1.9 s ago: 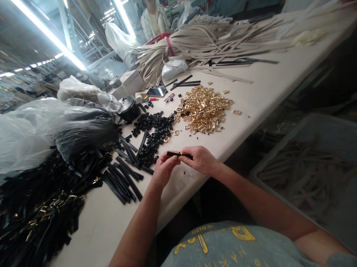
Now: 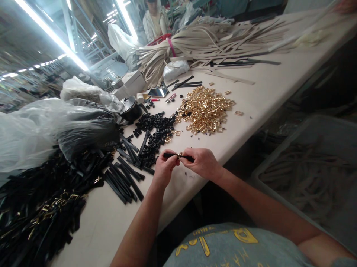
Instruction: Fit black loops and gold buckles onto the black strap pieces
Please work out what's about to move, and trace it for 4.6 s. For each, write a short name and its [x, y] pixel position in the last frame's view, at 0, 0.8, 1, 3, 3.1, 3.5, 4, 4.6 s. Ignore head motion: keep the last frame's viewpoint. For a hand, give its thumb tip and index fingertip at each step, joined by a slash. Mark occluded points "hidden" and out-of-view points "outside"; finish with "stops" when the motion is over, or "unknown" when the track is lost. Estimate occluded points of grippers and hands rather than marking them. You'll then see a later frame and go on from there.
black strap piece: [178, 156] [181, 152] [183, 155] [174, 134] [173, 135] [174, 135] [171, 139] [170, 141]
left hand: [178, 156]/[174, 155] [179, 156]/[178, 151] [180, 157]/[181, 151] unknown
right hand: [182, 157]/[184, 159] [184, 152]/[186, 155] [184, 156]/[186, 159] [180, 145]/[182, 150] [179, 146]/[182, 151] [180, 146]/[183, 152] [178, 149]/[180, 155] [175, 152]/[176, 156]

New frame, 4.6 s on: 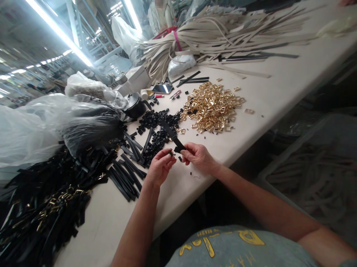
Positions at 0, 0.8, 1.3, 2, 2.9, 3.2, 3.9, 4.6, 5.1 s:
black strap piece: [175, 139] [174, 142] [174, 143] [174, 142] [176, 146] [178, 147] stops
right hand: [180, 152]/[181, 155] [180, 155]/[180, 157] [180, 154]/[182, 158] [181, 152]/[183, 158] [181, 153]/[176, 149] [179, 155]/[174, 149] [181, 154]/[177, 154] stops

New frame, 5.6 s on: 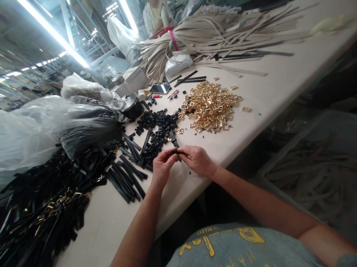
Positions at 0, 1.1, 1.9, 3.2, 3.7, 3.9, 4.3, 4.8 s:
black strap piece: [176, 148] [173, 148] [167, 149] [170, 153] [158, 156] [106, 176] hidden hidden
left hand: [177, 155]/[174, 149] [173, 152]/[171, 149] [165, 151]/[164, 150] [177, 157]/[174, 153] [159, 157]/[158, 155] [116, 169]/[116, 169] [100, 185]/[97, 187] [118, 181]/[106, 177]
right hand: [180, 155]/[174, 153] [180, 156]/[176, 144] [181, 156]/[179, 159] [178, 159]/[181, 162] [176, 157]/[176, 157] stops

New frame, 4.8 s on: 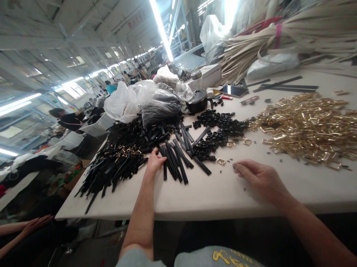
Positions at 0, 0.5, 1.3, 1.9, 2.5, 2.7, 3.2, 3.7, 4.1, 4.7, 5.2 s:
black strap piece: [164, 161] [197, 150] [231, 160] [235, 163] [252, 163] [251, 169] [256, 175] [263, 172] stops
left hand: [167, 158]/[160, 151] [203, 152]/[195, 142] [226, 158]/[220, 151] [230, 159]/[226, 152] [228, 157]/[228, 165] [232, 159]/[229, 165] [237, 163]/[235, 169] [229, 208]/[224, 201] [219, 163]/[216, 161] [215, 158]/[214, 156] [220, 153]/[220, 150]
right hand: [237, 165]/[234, 168] [233, 164]/[229, 161] [233, 166]/[231, 158] [237, 166]/[234, 165] [254, 166]/[249, 165] [252, 170]/[247, 168] [243, 168]/[241, 169] [250, 167]/[249, 169] [249, 167]/[248, 169] stops

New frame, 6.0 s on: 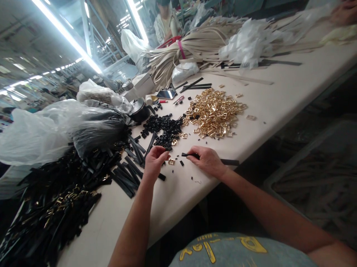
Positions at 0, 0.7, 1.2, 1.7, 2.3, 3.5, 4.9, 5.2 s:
small black loop: [168, 152] [181, 154] [181, 159] [181, 160] [182, 159] [190, 159] [185, 159] [184, 160]
left hand: [168, 152]/[164, 151] [181, 155]/[178, 156] [181, 162]/[179, 157] [178, 158]/[179, 157] [181, 160]/[181, 156] [190, 162]/[186, 160] [182, 158]/[181, 161] [180, 156]/[179, 161]
right hand: [188, 156]/[188, 156] [188, 156]/[187, 157] [186, 161]/[186, 162] [186, 160]/[187, 162] [185, 160]/[186, 162] [190, 153]/[184, 149] [185, 161]/[182, 158] [185, 160]/[184, 159]

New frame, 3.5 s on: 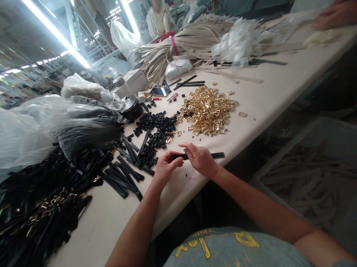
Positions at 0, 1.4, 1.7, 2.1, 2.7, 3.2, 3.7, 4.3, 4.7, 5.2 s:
small black loop: [185, 156] [179, 156] [179, 157] [183, 148] [182, 150] stops
gold buckle: [165, 159] [165, 159] [165, 159] [165, 159] [166, 158] [166, 165] [174, 151] [175, 152] [173, 149] [176, 152]
left hand: [184, 159]/[181, 157] [176, 155]/[175, 159] [174, 154]/[174, 158] [158, 149]/[156, 150] [166, 160]/[166, 159] [164, 165]/[166, 165] [175, 155]/[172, 149] [177, 153]/[173, 151] [175, 153]/[171, 154] [176, 154]/[173, 156]
right hand: [184, 150]/[179, 147] [179, 158]/[177, 155] [179, 158]/[178, 156] [184, 149]/[184, 151] [183, 151]/[183, 152] stops

